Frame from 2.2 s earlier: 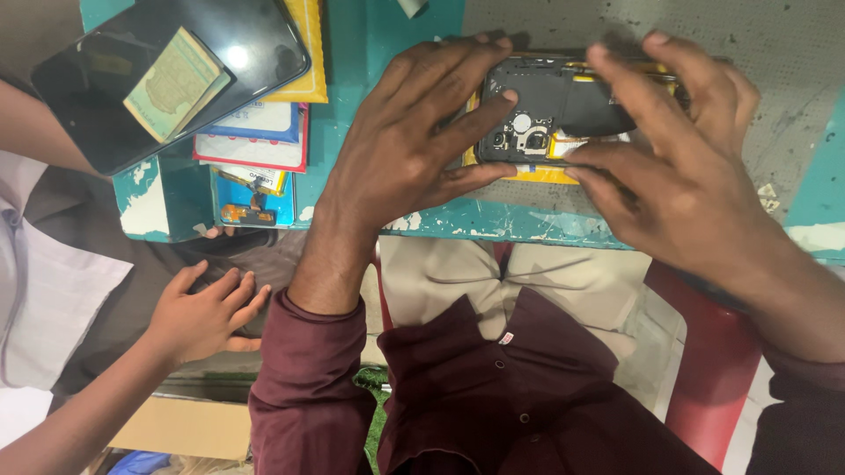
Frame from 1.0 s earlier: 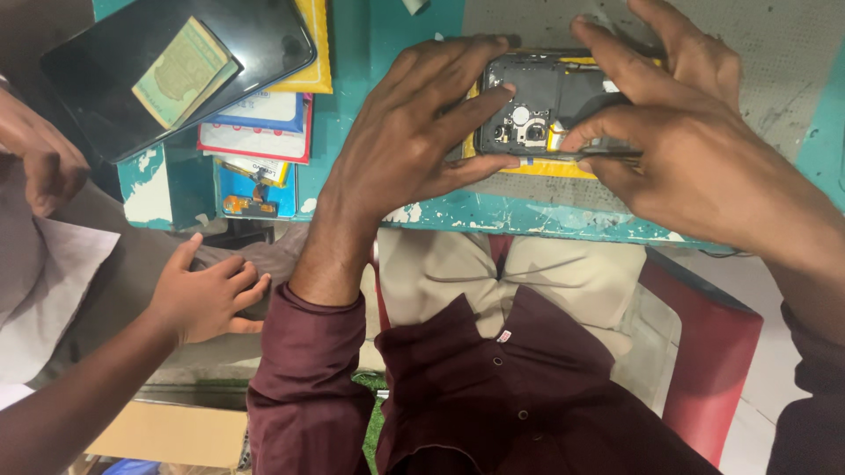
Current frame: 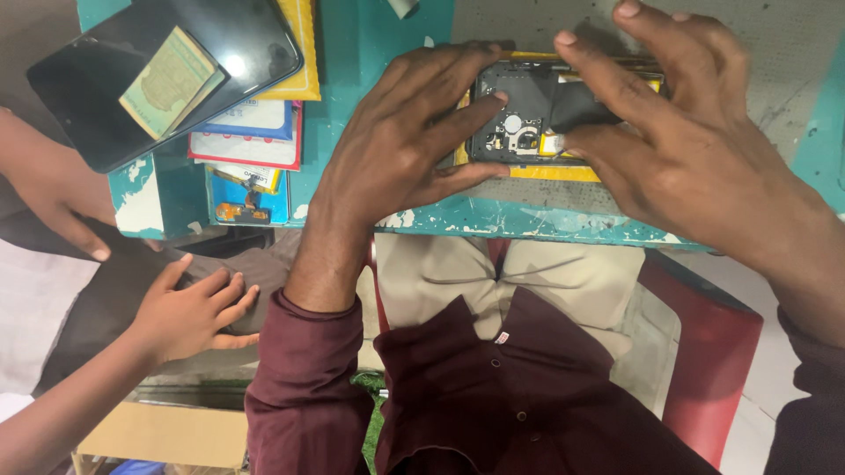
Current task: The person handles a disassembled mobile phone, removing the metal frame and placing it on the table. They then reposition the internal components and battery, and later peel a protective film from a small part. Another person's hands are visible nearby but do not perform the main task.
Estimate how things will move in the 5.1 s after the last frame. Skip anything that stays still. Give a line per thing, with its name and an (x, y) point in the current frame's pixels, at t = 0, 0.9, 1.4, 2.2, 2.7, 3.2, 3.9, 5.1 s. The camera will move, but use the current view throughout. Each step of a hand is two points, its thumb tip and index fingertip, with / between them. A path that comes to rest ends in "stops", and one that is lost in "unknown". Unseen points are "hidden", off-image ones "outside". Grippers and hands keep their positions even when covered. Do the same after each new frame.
right hand: (585, 158)/(581, 144) (582, 163)/(606, 152) (580, 186)/(595, 156) (575, 204)/(599, 161) (578, 192)/(599, 161) (590, 190)/(587, 160) (593, 190)/(588, 166) (560, 194)/(590, 159)

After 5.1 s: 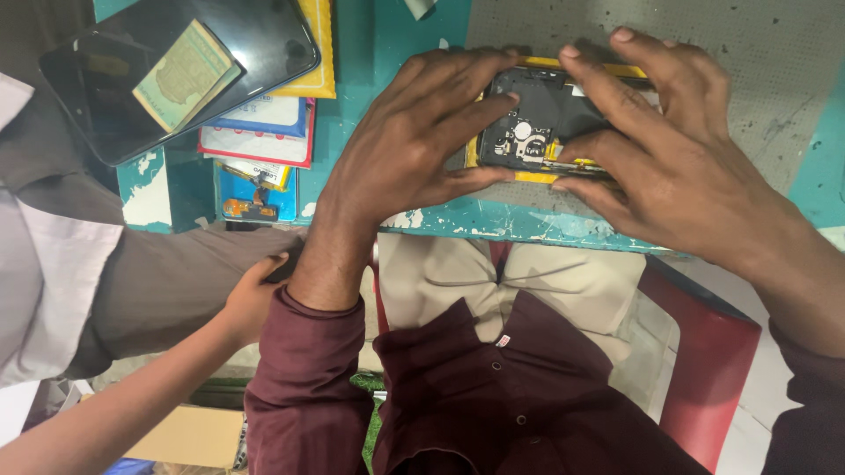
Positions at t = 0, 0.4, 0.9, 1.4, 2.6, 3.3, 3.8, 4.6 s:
right hand: (562, 196)/(592, 163) (570, 192)/(593, 152) (579, 189)/(596, 157) (567, 176)/(582, 147) (586, 193)/(607, 152) (580, 218)/(605, 168) (582, 204)/(589, 171) (586, 191)/(587, 174)

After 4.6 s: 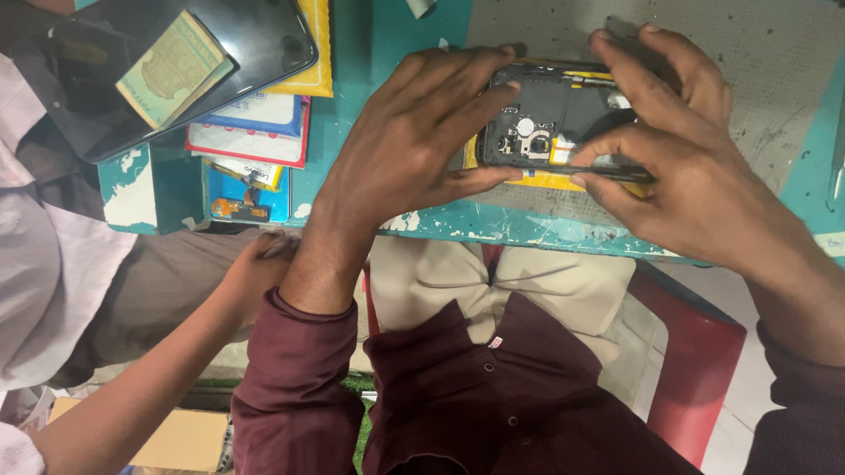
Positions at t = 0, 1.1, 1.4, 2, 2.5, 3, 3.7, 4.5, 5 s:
right hand: (586, 187)/(588, 169) (580, 177)/(590, 157) (580, 178)/(582, 161) (575, 172)/(581, 159) (582, 172)/(591, 152) (576, 203)/(589, 158) (570, 200)/(587, 159) (581, 195)/(586, 163) (585, 189)/(588, 167)

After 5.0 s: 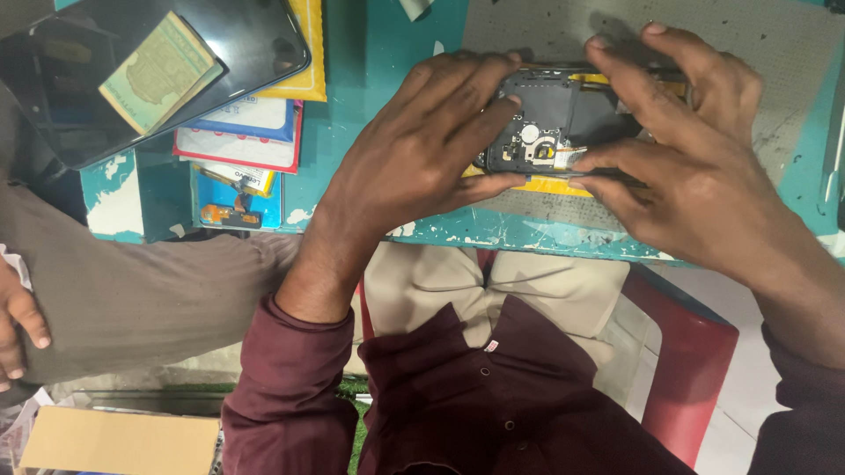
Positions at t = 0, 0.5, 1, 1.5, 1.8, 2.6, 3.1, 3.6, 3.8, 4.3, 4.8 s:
left hand: (513, 186)/(506, 108) (525, 166)/(517, 104) (505, 162)/(517, 125) (521, 178)/(510, 115) (510, 185)/(499, 111) (515, 195)/(505, 109) (505, 195)/(500, 117) (502, 190)/(502, 113) (499, 188)/(499, 111) (503, 184)/(505, 99) (505, 187)/(510, 101)
right hand: (588, 196)/(591, 174) (578, 188)/(595, 163) (588, 196)/(591, 173) (576, 194)/(591, 177) (591, 193)/(587, 172) (599, 191)/(585, 181) (580, 206)/(591, 183) (584, 202)/(582, 192) (587, 198)/(583, 183) (607, 200)/(648, 120) (573, 204)/(589, 180)

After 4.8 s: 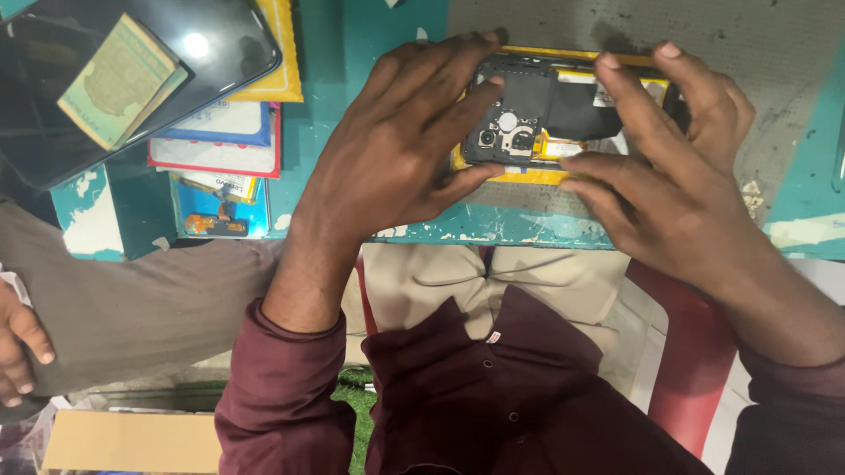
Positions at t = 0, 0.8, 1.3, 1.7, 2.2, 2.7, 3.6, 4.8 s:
left hand: (492, 180)/(491, 89) (490, 178)/(485, 87) (485, 178)/(487, 87) (489, 176)/(490, 86) (497, 171)/(493, 78) (491, 172)/(485, 53) (491, 175)/(484, 55) (490, 172)/(472, 55)
right hand: (566, 194)/(581, 168) (604, 194)/(639, 80) (629, 190)/(656, 112) (632, 189)/(713, 74) (627, 182)/(729, 62) (636, 191)/(702, 76) (616, 86)/(633, 71) (590, 193)/(606, 75)

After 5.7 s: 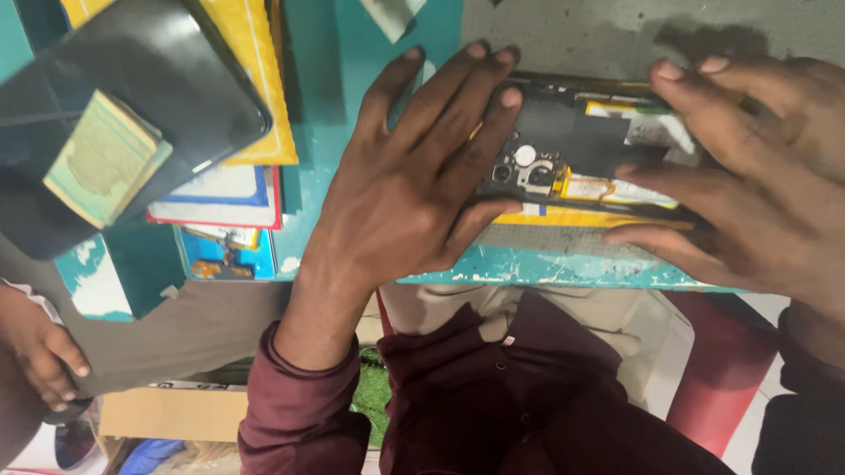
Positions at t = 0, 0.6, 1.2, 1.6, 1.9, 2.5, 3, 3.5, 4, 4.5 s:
disassembled black phone with exposed battery: (605, 150) (610, 150) (614, 147) (611, 144) (608, 143) (597, 144) (593, 139) (608, 140) (611, 139) (624, 133)
left hand: (523, 212)/(512, 92) (532, 199)/(515, 124) (526, 179)/(495, 125) (534, 183)/(499, 127) (519, 180)/(499, 123) (517, 190)/(515, 113) (501, 191)/(500, 98) (502, 201)/(503, 103) (506, 190)/(501, 87) (470, 144)/(521, 84)
right hand: (615, 238)/(640, 162) (608, 200)/(621, 176) (646, 203)/(635, 193) (631, 186)/(628, 177) (615, 183)/(608, 180) (611, 194)/(609, 180) (601, 224)/(595, 193) (648, 211)/(715, 79) (654, 203)/(704, 133) (701, 146)/(704, 128)

